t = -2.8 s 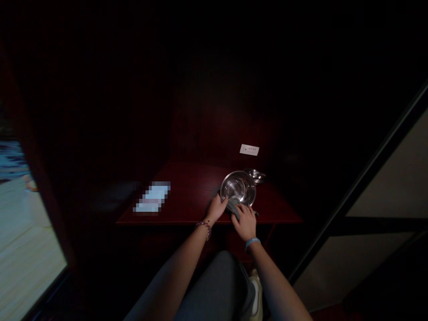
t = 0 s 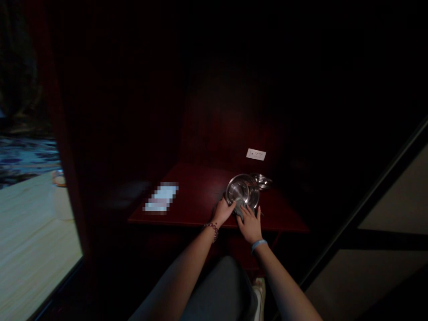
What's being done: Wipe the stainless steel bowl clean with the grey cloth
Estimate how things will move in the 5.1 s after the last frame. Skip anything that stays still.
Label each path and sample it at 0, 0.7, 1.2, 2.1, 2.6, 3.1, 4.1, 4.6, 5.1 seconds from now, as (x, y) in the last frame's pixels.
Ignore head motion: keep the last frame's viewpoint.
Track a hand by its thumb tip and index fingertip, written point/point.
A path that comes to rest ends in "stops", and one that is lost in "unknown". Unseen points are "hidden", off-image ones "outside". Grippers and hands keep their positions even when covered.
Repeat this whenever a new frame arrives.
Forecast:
grey cloth: (241, 210) (237, 209) (236, 209) (253, 203) (279, 204) (259, 200) (261, 204) (272, 210) (272, 206)
left hand: (235, 202)/(232, 197) (227, 200)/(229, 198) (226, 200)/(228, 198) (227, 200)/(229, 200) (224, 198)/(226, 197) (224, 197)/(227, 197) unknown
right hand: (238, 216)/(236, 208) (236, 218)/(235, 209) (237, 219)/(234, 210) (256, 217)/(250, 203) (288, 205)/(280, 199) (263, 201)/(258, 197) (268, 206)/(267, 202) (283, 210)/(283, 210) (278, 202)/(275, 198)

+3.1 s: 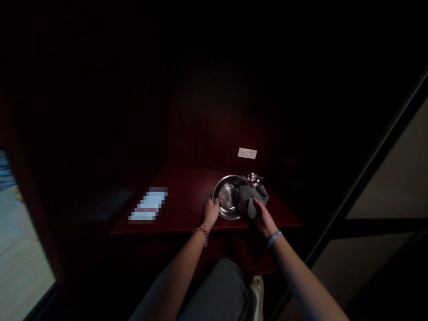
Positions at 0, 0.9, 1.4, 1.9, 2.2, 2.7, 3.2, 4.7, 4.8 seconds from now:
grey cloth: (252, 199) (254, 203) (265, 208) (265, 204) (261, 211) (272, 206) hidden hidden (267, 207)
right hand: (255, 200)/(250, 196) (262, 204)/(260, 201) (276, 207)/(276, 207) (271, 199)/(268, 196) (263, 211)/(259, 208) (281, 199)/(282, 201) unknown

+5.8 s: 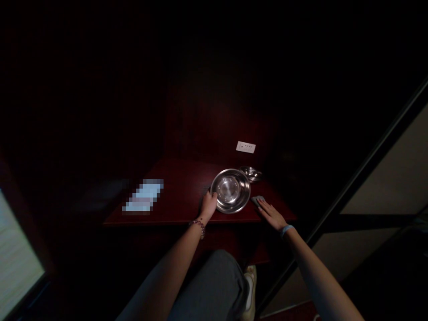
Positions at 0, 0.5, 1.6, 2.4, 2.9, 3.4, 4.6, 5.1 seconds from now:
large stainless steel bowl: (231, 191) (230, 191) (232, 190) (232, 190) (226, 186) (218, 178) (222, 181) (231, 181)
grey cloth: (259, 203) (259, 212) (230, 203) (236, 200) (236, 184) hidden (231, 193) (233, 194)
left hand: (215, 194)/(217, 193) (215, 194)/(217, 194) (217, 193)/(220, 191) (216, 193)/(219, 195) (212, 190)/(215, 190) (207, 187)/(209, 187) (210, 187)/(213, 190) (222, 189)/(222, 188)
right hand: (259, 210)/(257, 201) (261, 224)/(256, 209) (233, 214)/(226, 202) (242, 212)/(232, 200) (242, 196)/(238, 183) unknown

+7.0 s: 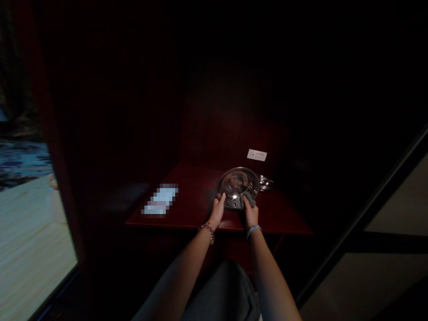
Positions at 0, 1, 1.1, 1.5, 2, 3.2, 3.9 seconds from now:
left hand: (227, 194)/(228, 194) (231, 197)/(232, 195) (234, 199)/(234, 196) (237, 202)/(237, 198) (231, 198)/(232, 195) (235, 198)/(236, 196) (228, 199)/(227, 192)

